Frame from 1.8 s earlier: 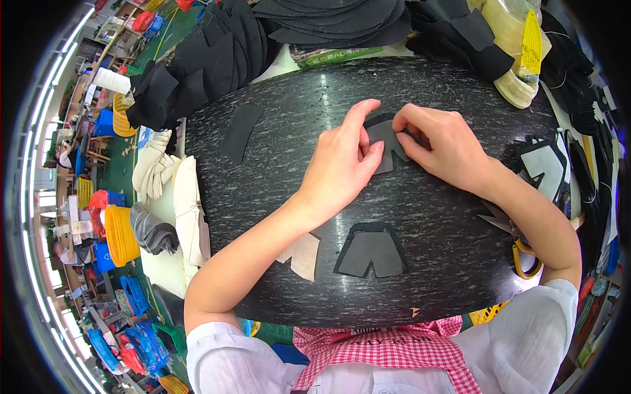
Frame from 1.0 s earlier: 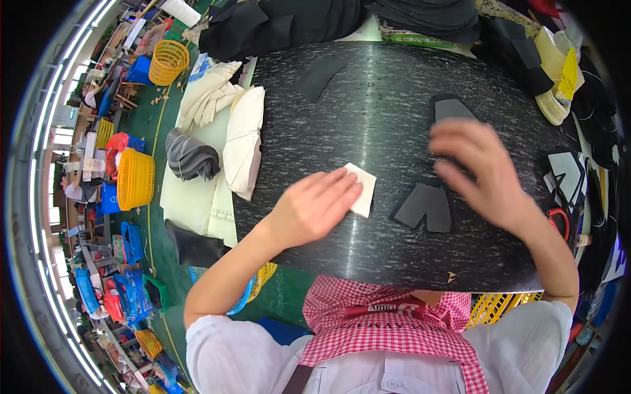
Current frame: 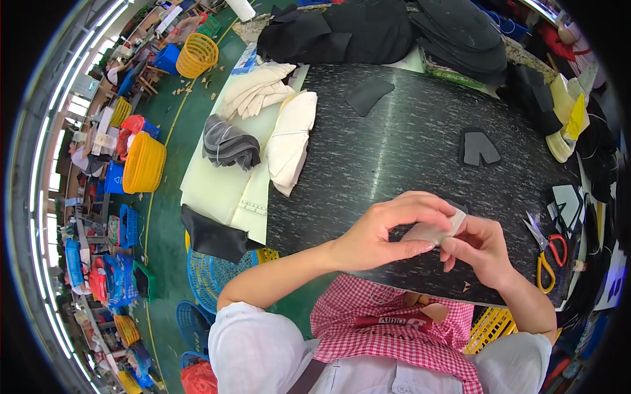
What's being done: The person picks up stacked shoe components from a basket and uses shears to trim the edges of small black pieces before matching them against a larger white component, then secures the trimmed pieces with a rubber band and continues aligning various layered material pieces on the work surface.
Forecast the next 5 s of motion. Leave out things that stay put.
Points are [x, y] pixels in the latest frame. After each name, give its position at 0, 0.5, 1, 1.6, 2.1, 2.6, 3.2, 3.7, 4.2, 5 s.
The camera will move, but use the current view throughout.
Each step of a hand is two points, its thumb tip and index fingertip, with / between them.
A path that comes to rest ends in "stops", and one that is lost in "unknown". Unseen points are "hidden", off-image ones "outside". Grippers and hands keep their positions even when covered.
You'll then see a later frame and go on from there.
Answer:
black and grey notched piece: [478, 147] [478, 147] [478, 147] [478, 147] [478, 147] [478, 147] [477, 163] [454, 208] stops
white notched adhesive patch: [436, 229] [445, 220] [465, 247] [403, 198] [453, 259] [453, 219] [450, 234] stops
white notched adhesive patch: hidden hidden [367, 163] [367, 163] [367, 163] [367, 163] [361, 170] [438, 264] [426, 258] [459, 273]
left hand: [422, 255]/[453, 217] [421, 232]/[444, 208] [451, 275]/[467, 246] [387, 204]/[386, 190] [432, 260]/[454, 218] [434, 228]/[451, 196] [350, 187]/[361, 165] [401, 288]/[424, 259] [407, 282]/[420, 247] [421, 299]/[436, 273]
right hand: [443, 242]/[439, 241] [466, 230]/[463, 234] [458, 258]/[461, 261] [445, 317]/[445, 297] [456, 273]/[455, 252] [456, 226]/[465, 198] [483, 194]/[484, 173] [445, 266]/[435, 270] [427, 297]/[432, 278] [445, 296]/[447, 300]

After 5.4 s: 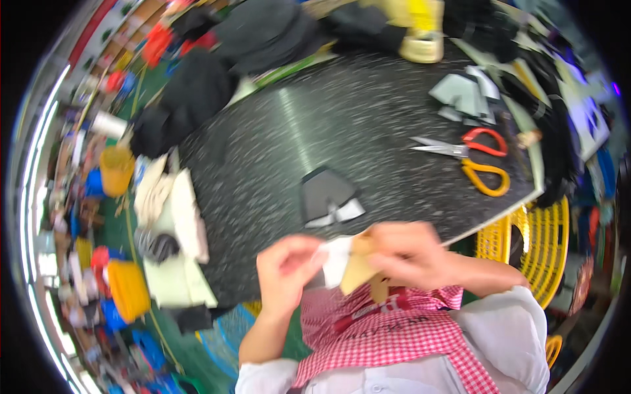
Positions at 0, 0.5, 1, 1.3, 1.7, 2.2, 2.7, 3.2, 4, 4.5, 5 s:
black and grey notched piece: [326, 191] [326, 191] [326, 191] [326, 191] [316, 198] [406, 115] hidden hidden hidden hidden hidden
black and grey notched piece: [338, 215] [338, 215] [338, 215] [338, 215] [324, 220] [414, 142] hidden hidden hidden hidden hidden
white notched adhesive patch: [340, 213] [340, 213] [340, 213] [340, 213] [326, 219] [411, 142] hidden hidden hidden hidden hidden
white notched adhesive patch: [336, 260] [353, 255] [322, 192] [327, 189] [311, 199] [411, 113] hidden hidden hidden hidden hidden
stack of notched black and white pieces: [463, 96] [463, 96] [463, 96] [463, 96] [463, 96] [463, 96] [448, 117] [436, 104] [414, 116] [411, 129] [418, 125]
left hand: [316, 258]/[313, 246] [341, 276]/[316, 233] [320, 210]/[310, 178] [317, 216]/[315, 201] [297, 251]/[302, 239] [392, 114]/[397, 102] [434, 128]/[422, 81] [415, 138]/[417, 61] [415, 144]/[408, 82] [409, 157]/[402, 102] [418, 153]/[408, 99]
right hand: [373, 269]/[378, 265] [368, 273]/[360, 257] [340, 192]/[334, 175] [354, 186]/[350, 175] [352, 221]/[332, 196] [426, 139]/[420, 102] [448, 104]/[449, 89] [428, 101]/[436, 50] [417, 107]/[416, 78] [444, 80]/[439, 61] [519, 60]/[521, 43]

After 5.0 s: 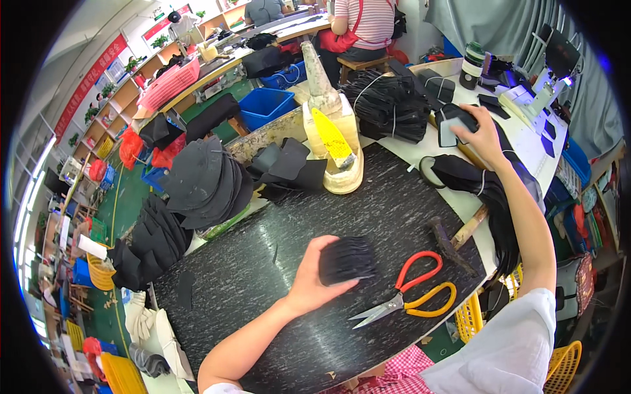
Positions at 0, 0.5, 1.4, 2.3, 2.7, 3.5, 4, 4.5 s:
stack of notched black and white pieces: [346, 260] [307, 244] [360, 218] [388, 224] [398, 252] [369, 270] [466, 135] [455, 154]
small stack of black and white pieces: [455, 125] [375, 229] hidden hidden hidden hidden hidden hidden
red and yellow handled shears: [408, 294] [408, 294] [408, 294] [408, 294] [408, 294] [408, 294] [408, 294] [404, 257]
left hand: [352, 283]/[333, 237] [286, 235]/[303, 216] [354, 219]/[357, 206] [394, 219]/[372, 197] [414, 284]/[404, 236] [369, 312]/[350, 230] [470, 165]/[451, 122] [223, 247]/[198, 225]
right hand: [454, 132]/[455, 107] [377, 217]/[382, 188] [378, 204]/[380, 199] [413, 214]/[394, 188] [412, 294]/[397, 214] [391, 303]/[380, 229] [470, 155]/[463, 112] [423, 277]/[414, 253]

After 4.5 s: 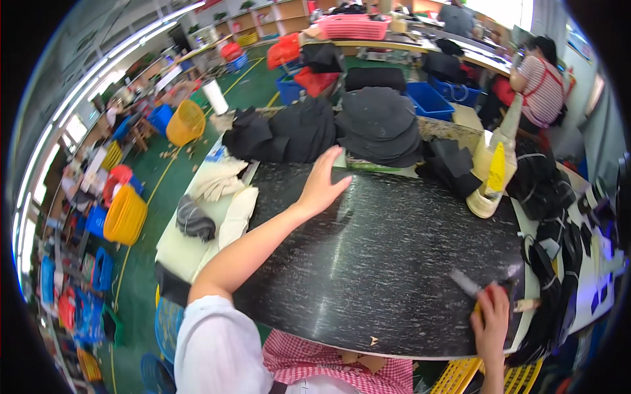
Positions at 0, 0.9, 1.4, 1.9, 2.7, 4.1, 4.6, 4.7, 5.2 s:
red and yellow handled shears: [475, 294] [495, 288] stops
stack of large rounded black pieces: [380, 125] [374, 120] [370, 188] stops
large black fabric piece: hidden hidden hidden [369, 269] [335, 286] stops
tied bundle of cream pieces: [238, 217] [238, 217] [238, 217] [238, 217] [226, 160] [207, 166] stops
white serrated adhesive piece: hidden hidden hidden hidden hidden [249, 232] [339, 322] [340, 324] [280, 352]
left hand: [356, 186]/[349, 154] [372, 154]/[377, 123] [354, 253]/[371, 231] [335, 239]/[337, 205] [217, 171]/[219, 160] [262, 259]/[262, 225] [324, 369]/[317, 348] [322, 371]/[314, 352] [250, 319]/[255, 331]
right hand: [470, 320]/[480, 297] [438, 318]/[420, 302] [387, 207]/[386, 196] [393, 305]/[391, 294] [266, 210]/[256, 201] [274, 254]/[268, 244] [321, 352]/[326, 356] [316, 360]/[323, 362] [356, 358]/[370, 367]

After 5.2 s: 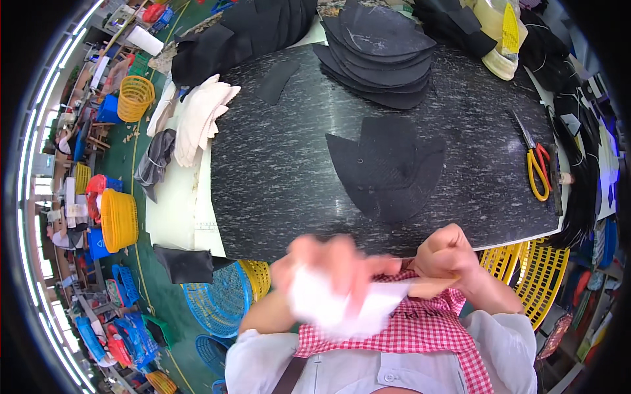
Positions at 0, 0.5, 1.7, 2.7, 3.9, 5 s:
white serrated adhesive piece: [345, 305] [388, 200] [399, 210] stops
bundle of film-backed grey-brown pieces: [155, 161] [155, 161] [200, 189] [255, 194] [233, 172] [180, 196]
white rubber band: hidden hidden [203, 195] [295, 150] [249, 224] [249, 224]
left hand: [281, 273]/[296, 289] [370, 208]/[368, 178] [167, 177]/[176, 172] [257, 232]/[227, 174] [207, 187]/[199, 165] [259, 210]/[251, 183]
right hand: [426, 266]/[442, 273] [416, 203]/[422, 200] [221, 215]/[211, 207] [302, 115]/[315, 123] [221, 147]/[221, 150] [241, 123]/[257, 113]

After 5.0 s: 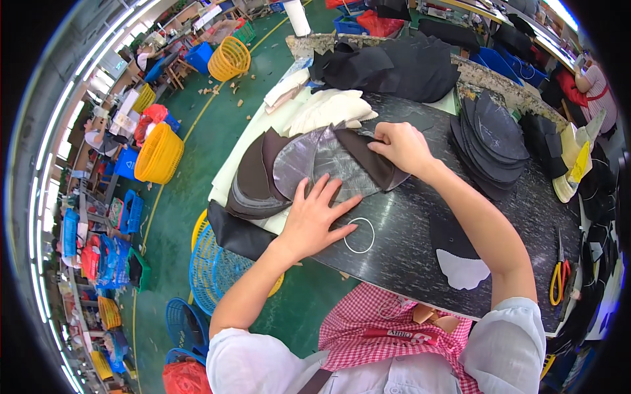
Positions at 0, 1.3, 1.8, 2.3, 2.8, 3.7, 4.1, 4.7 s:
bundle of film-backed grey-brown pieces: [281, 172] [301, 170] stops
brown fabric piece: [370, 158] [493, 244] [512, 238] [508, 231] [434, 234] [459, 261] [461, 256] [458, 249]
clear backing film: hidden hidden [491, 248] [505, 234] [532, 259] hidden hidden hidden
left hand: [347, 224]/[353, 198] [482, 235]/[490, 225] [484, 223]/[494, 183] [502, 218]/[506, 211] [438, 188]/[456, 191] [440, 257]/[448, 236] [441, 244]/[452, 224] [426, 234]/[444, 203]
right hand: [369, 145]/[382, 145] [495, 257]/[493, 255] [503, 248]/[500, 256] [498, 245]/[505, 244] [548, 262]/[544, 259] [488, 257]/[494, 237] [488, 246]/[494, 226] [449, 279]/[444, 255]

